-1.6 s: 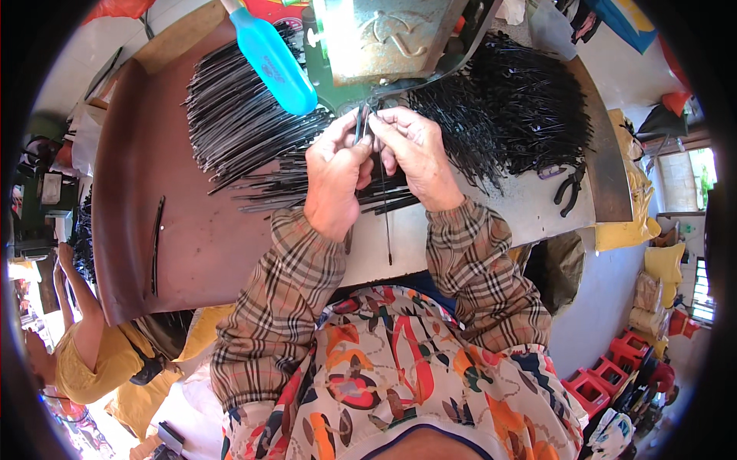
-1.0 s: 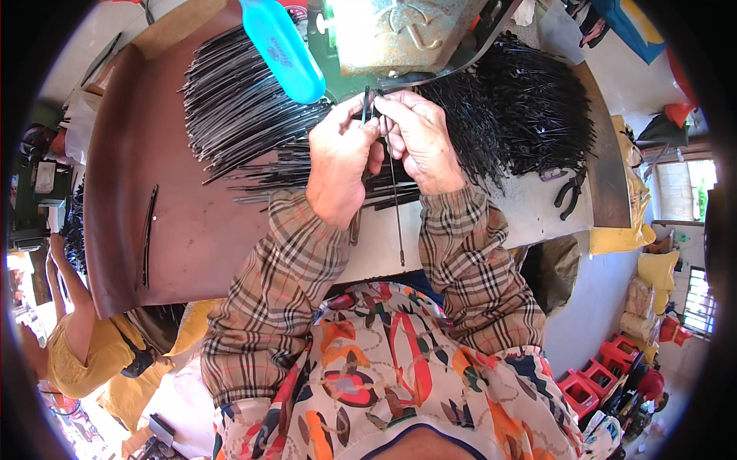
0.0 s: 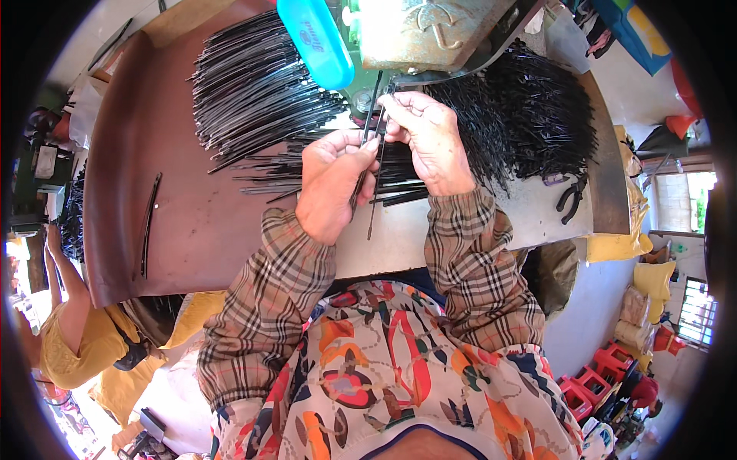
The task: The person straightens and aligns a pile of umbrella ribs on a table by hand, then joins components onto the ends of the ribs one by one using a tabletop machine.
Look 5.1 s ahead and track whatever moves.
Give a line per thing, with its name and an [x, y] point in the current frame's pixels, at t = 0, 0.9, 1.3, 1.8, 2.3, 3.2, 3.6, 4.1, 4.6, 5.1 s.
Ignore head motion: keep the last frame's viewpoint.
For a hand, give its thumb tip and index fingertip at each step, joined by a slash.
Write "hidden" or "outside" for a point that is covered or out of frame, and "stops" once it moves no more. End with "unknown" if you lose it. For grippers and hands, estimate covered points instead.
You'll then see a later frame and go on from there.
folding black umbrella rib assembly: [371, 143] [378, 149] [376, 137] [144, 204] [146, 218] stops
short black umbrella strut: hidden hidden hidden hidden [397, 206] [380, 193] [358, 228] [354, 158] [355, 155] [356, 148]
thin black wire rod: hidden hidden hidden hidden hidden hidden [500, 157] [409, 155] [400, 142] [396, 153]
left hand: [375, 143]/[380, 147] [385, 139]/[394, 148] [385, 137]/[394, 138] [139, 224]/[132, 204] [352, 221]/[350, 211] [378, 181]/[381, 179] [347, 233]/[353, 223] [357, 166]/[366, 148] [357, 164]/[366, 140] [359, 157]/[370, 134]
right hand: [386, 99]/[382, 102] [390, 96]/[388, 104] [389, 98]/[385, 101] [398, 186]/[402, 181] [419, 209]/[425, 206] [480, 153]/[485, 150] [483, 144]/[487, 140] [398, 152]/[395, 144] [404, 138]/[400, 128] [390, 154]/[386, 144]

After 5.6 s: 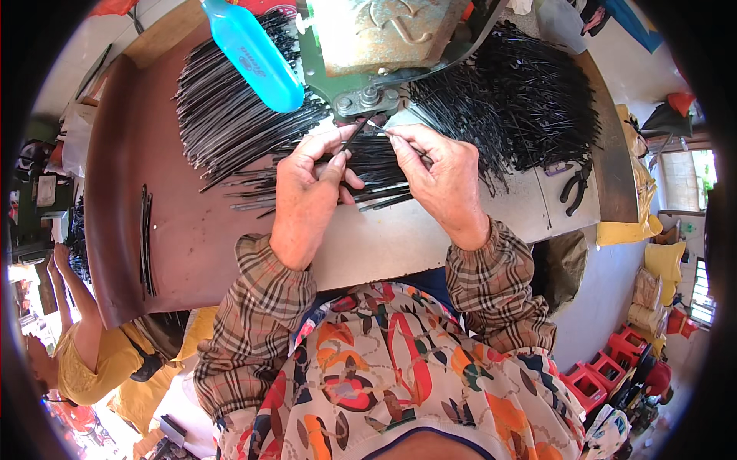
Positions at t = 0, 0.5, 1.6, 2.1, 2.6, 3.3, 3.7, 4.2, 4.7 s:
short black umbrella strut: [346, 143] [344, 132] [352, 106] [355, 111] [377, 168] [377, 168] [383, 170] [395, 163] [392, 139]
thin black wire rod: [400, 140] [400, 130] [397, 104] [402, 113] [392, 173] [392, 144] [383, 158] [378, 155] [379, 147]
long black umbrella rib: hidden hidden hidden hidden hidden hidden [259, 159] [245, 167] [317, 140]
left hand: [347, 156]/[356, 129] [345, 149]/[353, 122] [339, 124]/[355, 100] [349, 126]/[350, 110] [367, 157]/[369, 153] [285, 147]/[283, 144] [281, 148]/[283, 143] [271, 155]/[277, 141] [344, 134]/[347, 117]
right hand: [398, 140]/[394, 129] [390, 132]/[382, 124] [388, 106]/[385, 100] [390, 116]/[386, 111] [390, 182]/[385, 157] [386, 147]/[378, 149] [382, 153]/[376, 153] [379, 154]/[366, 148] [375, 131]/[365, 133]

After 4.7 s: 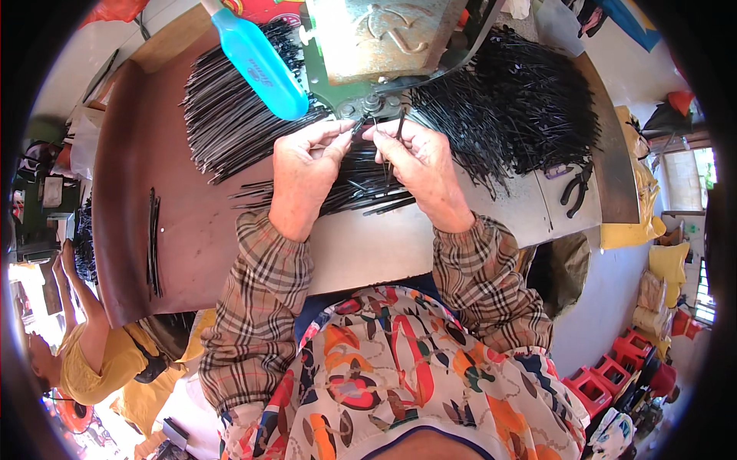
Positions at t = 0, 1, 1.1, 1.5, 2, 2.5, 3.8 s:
short black umbrella strut: [395, 145] [399, 129] [399, 128] [405, 129] [401, 126] [411, 120] [417, 100]
thin black wire rod: [382, 153] [386, 135] [386, 135] hidden hidden hidden hidden
long black umbrella rib: [322, 146] [334, 127] [339, 124] [343, 126] [347, 128] [352, 130] [353, 98]
left hand: [348, 140]/[351, 124] [348, 122]/[353, 102] [348, 122]/[355, 102] [344, 140]/[362, 107] [349, 139]/[359, 112] [336, 133]/[342, 138] [355, 95]/[353, 101]
right hand: [378, 137]/[368, 139] [383, 115]/[375, 118] [383, 115]/[375, 118] [387, 116]/[381, 125] [385, 115]/[382, 124] [402, 108]/[399, 111] [412, 88]/[413, 90]

